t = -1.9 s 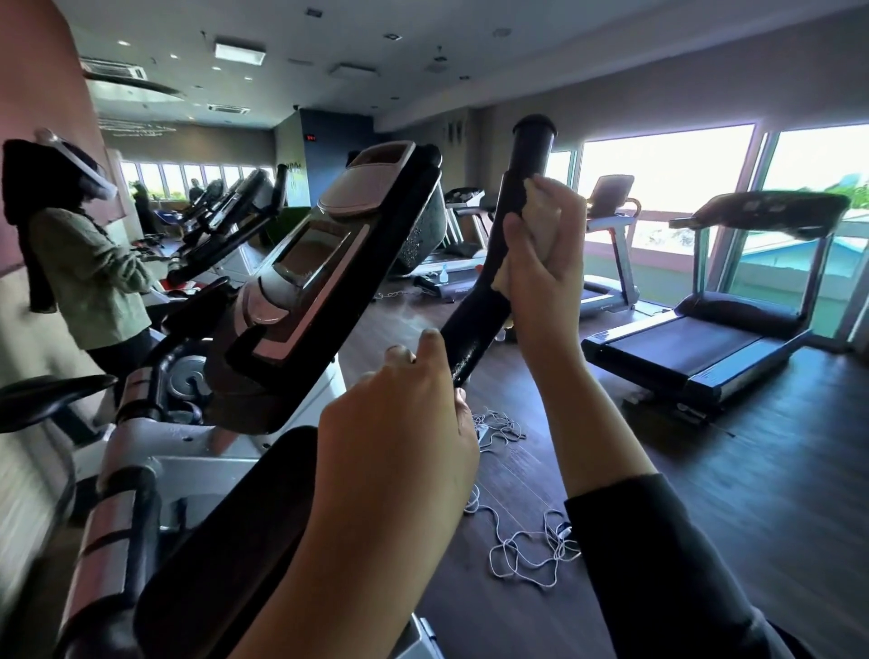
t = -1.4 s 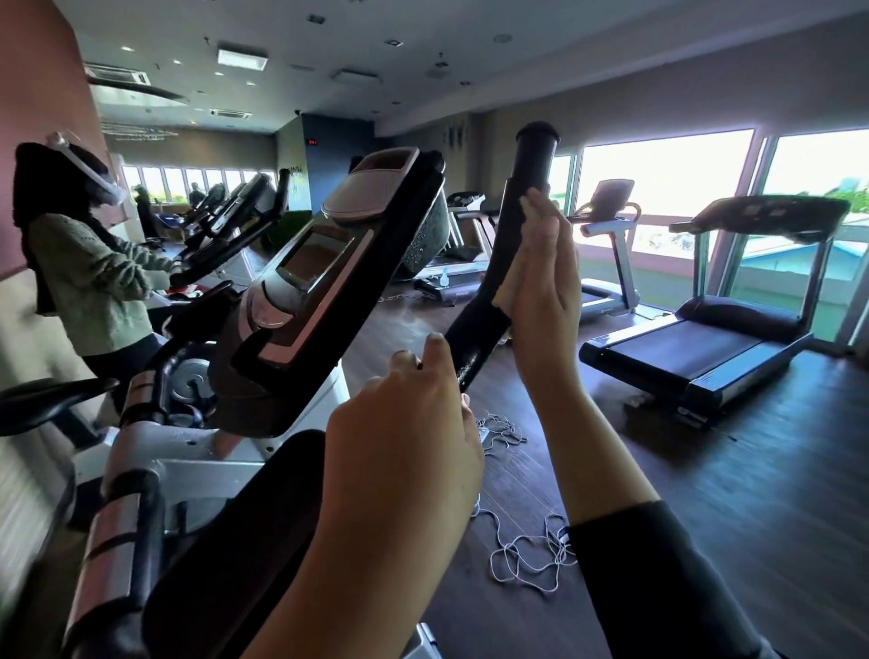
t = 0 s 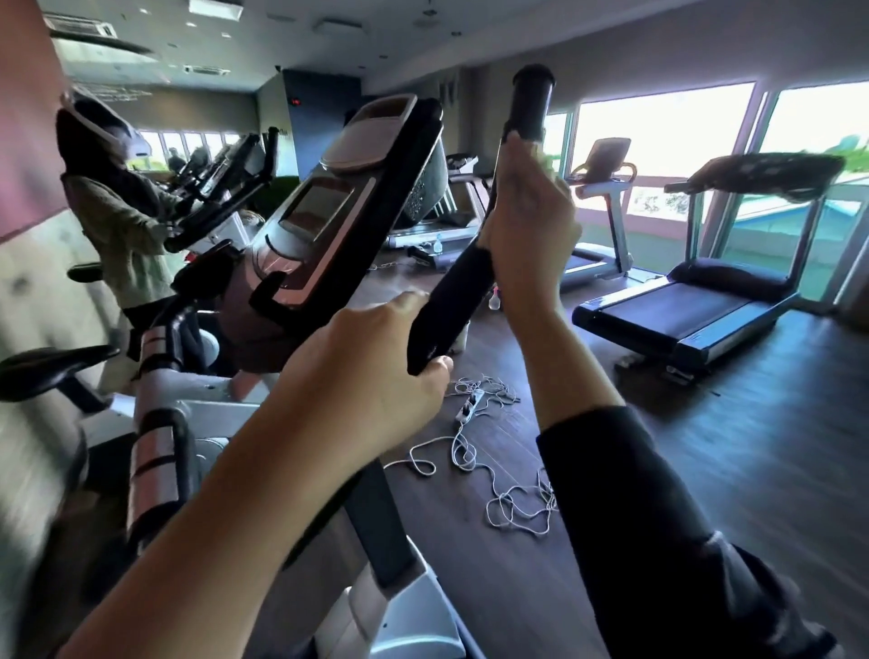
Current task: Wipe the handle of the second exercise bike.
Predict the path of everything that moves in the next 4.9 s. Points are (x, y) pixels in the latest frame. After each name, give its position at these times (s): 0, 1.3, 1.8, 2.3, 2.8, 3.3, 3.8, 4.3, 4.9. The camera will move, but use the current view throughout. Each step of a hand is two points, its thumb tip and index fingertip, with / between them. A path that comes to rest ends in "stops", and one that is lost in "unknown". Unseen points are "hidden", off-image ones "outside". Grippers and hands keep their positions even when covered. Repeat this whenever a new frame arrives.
yellow and white cleaning cloth: (494, 217) hidden (456, 308) (475, 256) (462, 285) (447, 315) (393, 375) (327, 363) (321, 399)
left hand: (459, 352)/(446, 309) (392, 396)/(402, 363) (386, 399)/(394, 366) (369, 430)/(390, 361) (351, 442)/(361, 346) (308, 455)/(341, 352) (214, 513)/(289, 366) (193, 545)/(256, 416) (224, 536)/(251, 426)
right hand: (501, 159)/(502, 138) (428, 276)/(438, 247) (442, 256)/(438, 240) (442, 249)/(444, 234) (436, 286)/(432, 268) (419, 308)/(425, 283) (396, 298)/(370, 275) (297, 339)/(340, 321) (314, 404)/(332, 359)

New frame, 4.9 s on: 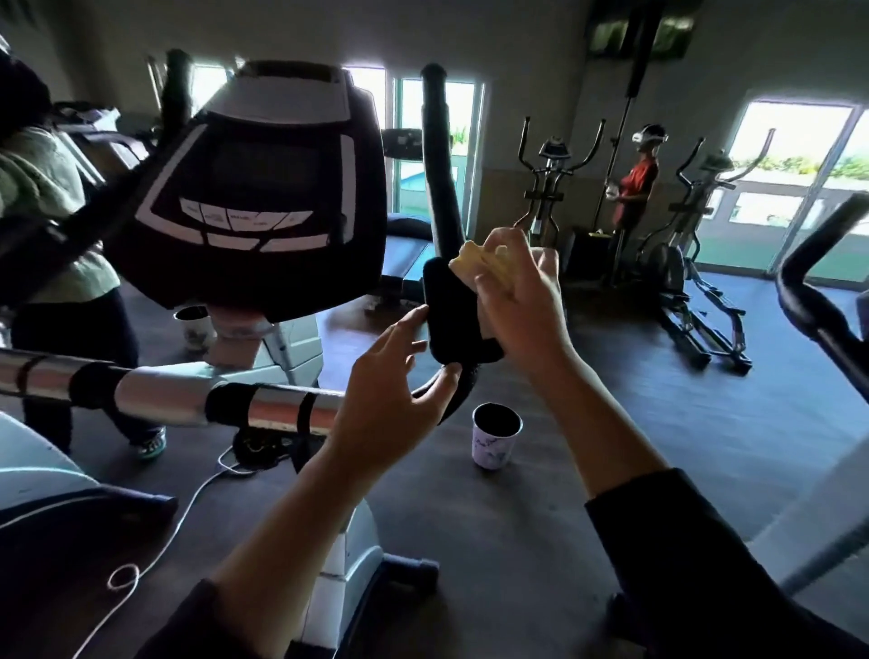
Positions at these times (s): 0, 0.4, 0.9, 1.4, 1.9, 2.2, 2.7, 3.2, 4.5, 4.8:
yellow and white cleaning cloth: (481, 269) (474, 269) (470, 258) (488, 273) (461, 284) (475, 292) (452, 277) (444, 274) (415, 371) (362, 380)
left hand: (455, 370)/(433, 307) (452, 376)/(430, 310) (436, 381)/(425, 358) (425, 383)/(416, 373) (409, 388)/(392, 393) (405, 389)/(388, 398) (399, 393)/(386, 390) (393, 395)/(381, 391) (313, 400)/(320, 383) (272, 406)/(276, 374)
right hand: (480, 272)/(480, 245) (480, 278)/(461, 244) (462, 264)/(458, 246) (465, 291)/(474, 267) (457, 301)/(465, 269) (456, 297)/(460, 267) (435, 284)/(449, 267) (415, 283)/(431, 271) (369, 398)/(369, 369) (316, 397)/(330, 366)

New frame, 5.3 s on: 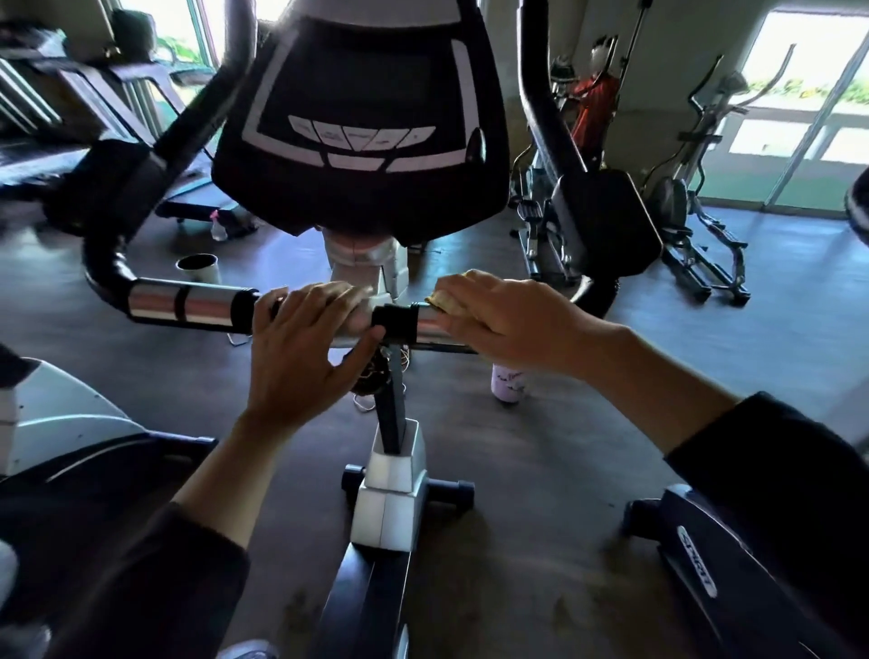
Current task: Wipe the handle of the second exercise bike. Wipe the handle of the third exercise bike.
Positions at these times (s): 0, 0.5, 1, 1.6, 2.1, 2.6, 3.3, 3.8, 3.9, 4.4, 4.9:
yellow and white cleaning cloth: (445, 302) (459, 319) (408, 305) (464, 328) (476, 329) (588, 287) (819, 570) outside outside (850, 394) (731, 332)
left hand: (375, 321)/(359, 289) (372, 324)/(360, 291) (369, 327)/(354, 292) (367, 335)/(356, 292) (375, 332)/(368, 296) (432, 416)/(412, 350) (696, 534)/(675, 489) (805, 493)/(794, 455) (813, 468)/(805, 434) (765, 385)/(755, 360) (677, 323)/(676, 309)
right hand: (438, 317)/(440, 296) (444, 332)/(422, 288) (392, 330)/(388, 280) (464, 375)/(432, 284) (475, 369)/(444, 290) (570, 330)/(573, 254) (813, 561)/(793, 512) outside outside (853, 378)/(837, 365) (726, 326)/(733, 319)

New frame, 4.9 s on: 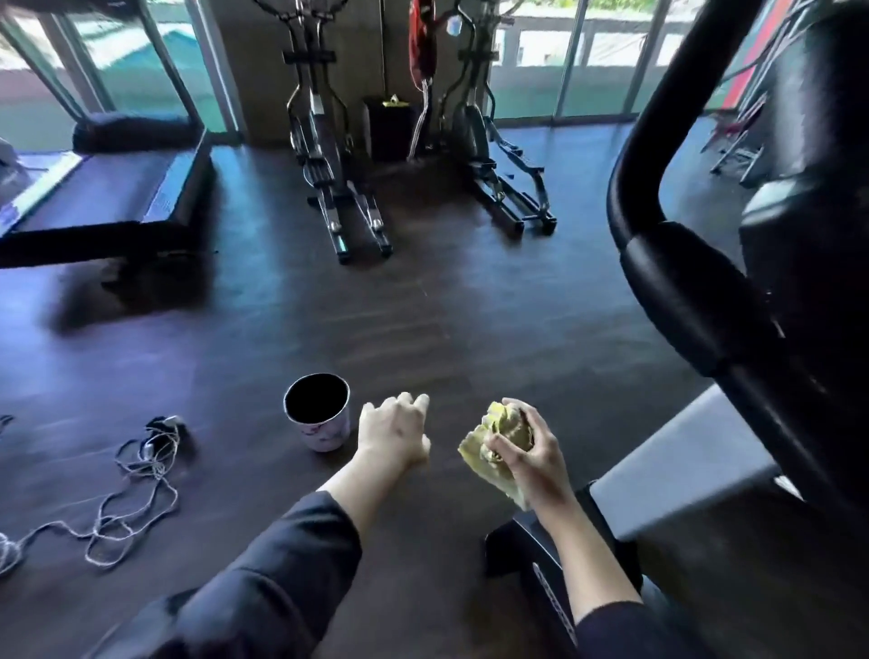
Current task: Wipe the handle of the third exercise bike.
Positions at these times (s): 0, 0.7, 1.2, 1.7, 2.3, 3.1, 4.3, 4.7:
yellow and white cleaning cloth: (497, 446) (542, 317) (552, 287) (575, 318) (546, 257) (697, 49) (704, 70) (676, 110)
left hand: (426, 429)/(424, 392) (509, 301)/(518, 282) (561, 284)/(588, 271) (604, 293)/(654, 286) (626, 169)/(689, 132) outside outside outside
right hand: (487, 440)/(498, 411) (537, 309)/(556, 293) (553, 268)/(588, 275) (583, 311)/(610, 307) (550, 238)/(566, 246) (699, 40)/outside (704, 52)/outside (672, 100)/(745, 64)

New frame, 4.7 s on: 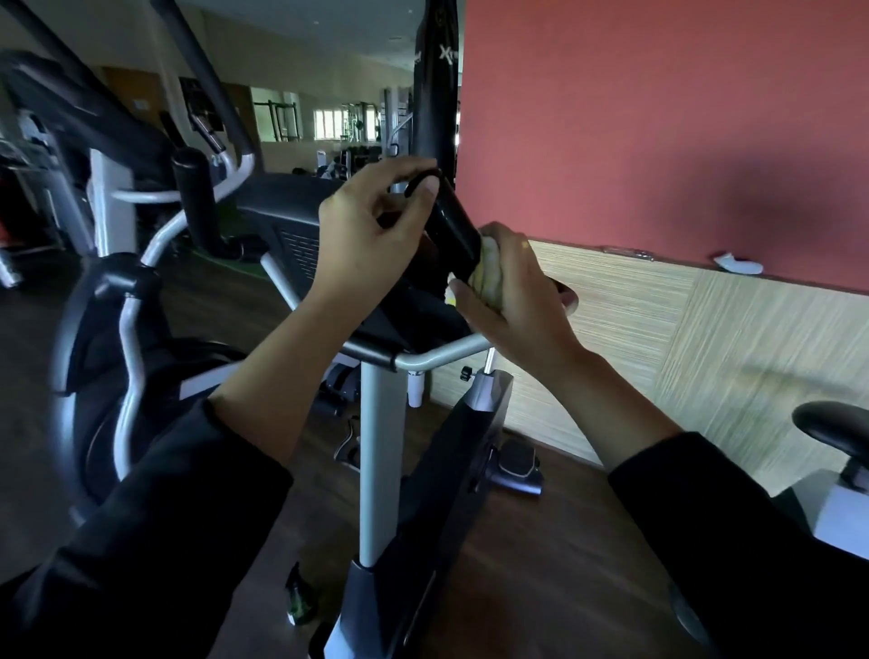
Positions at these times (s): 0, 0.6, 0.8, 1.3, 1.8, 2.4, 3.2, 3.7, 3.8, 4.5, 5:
yellow and white cleaning cloth: (483, 276) (479, 264) (501, 293) (509, 288) (524, 295) (562, 304) (554, 311) (544, 315) (561, 307) (547, 309) (554, 302)
left hand: (430, 181)/(431, 164) (444, 195)/(426, 163) (460, 202)/(422, 158) (462, 205)/(418, 162) (467, 210)/(419, 168) (502, 230)/(449, 209) (502, 258)/(456, 235) (511, 281)/(471, 278) (519, 290)/(481, 289) (525, 310)/(505, 295) (528, 311)/(512, 313)
right hand: (452, 278)/(475, 236) (449, 279)/(462, 217) (474, 315)/(479, 250) (484, 316)/(477, 227) (509, 316)/(478, 272) (580, 325)/(529, 285) (566, 337)/(539, 308) (564, 337)/(534, 310) (576, 330)/(560, 309) (571, 317)/(531, 307) (569, 324)/(551, 296)

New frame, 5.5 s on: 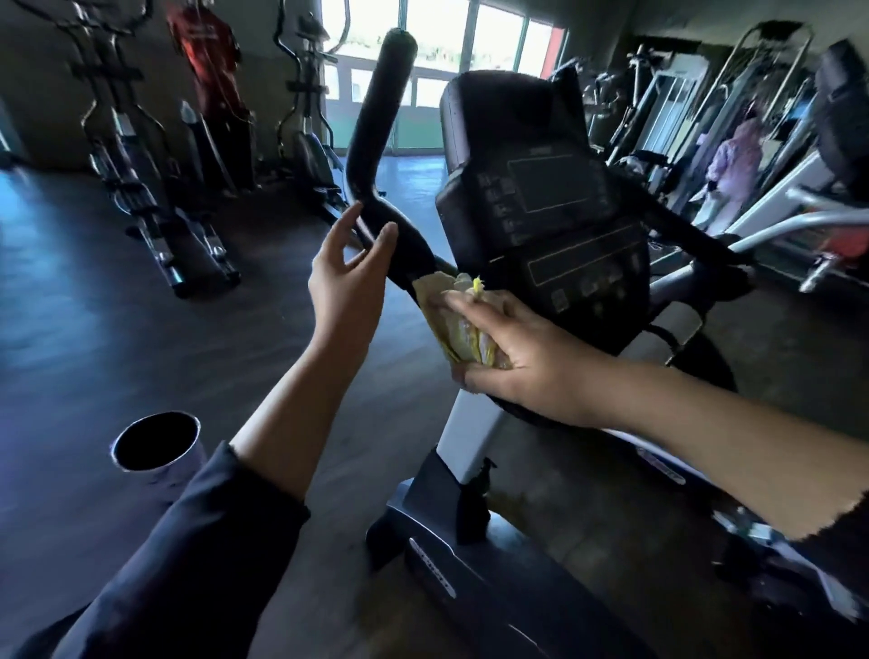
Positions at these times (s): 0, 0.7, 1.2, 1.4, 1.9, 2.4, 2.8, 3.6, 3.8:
yellow and white cleaning cloth: (462, 323) (475, 341) (508, 361) (526, 350) (650, 309) (687, 321) (650, 328) (650, 316) (626, 338)
left hand: (396, 227)/(371, 204) (407, 242)/(370, 214) (415, 260)/(376, 224) (429, 277)/(391, 239) (523, 304)/(505, 260) (627, 361)/(611, 334) (617, 369)/(608, 355) (624, 380)/(609, 377) (619, 391)/(606, 380)
right hand: (447, 371)/(431, 285) (469, 392)/(441, 304) (510, 413)/(469, 332) (531, 387)/(478, 319) (636, 328)/(627, 244) (668, 353)/(696, 300) (668, 323)/(659, 286) (655, 295)/(638, 293) (625, 323)/(610, 327)

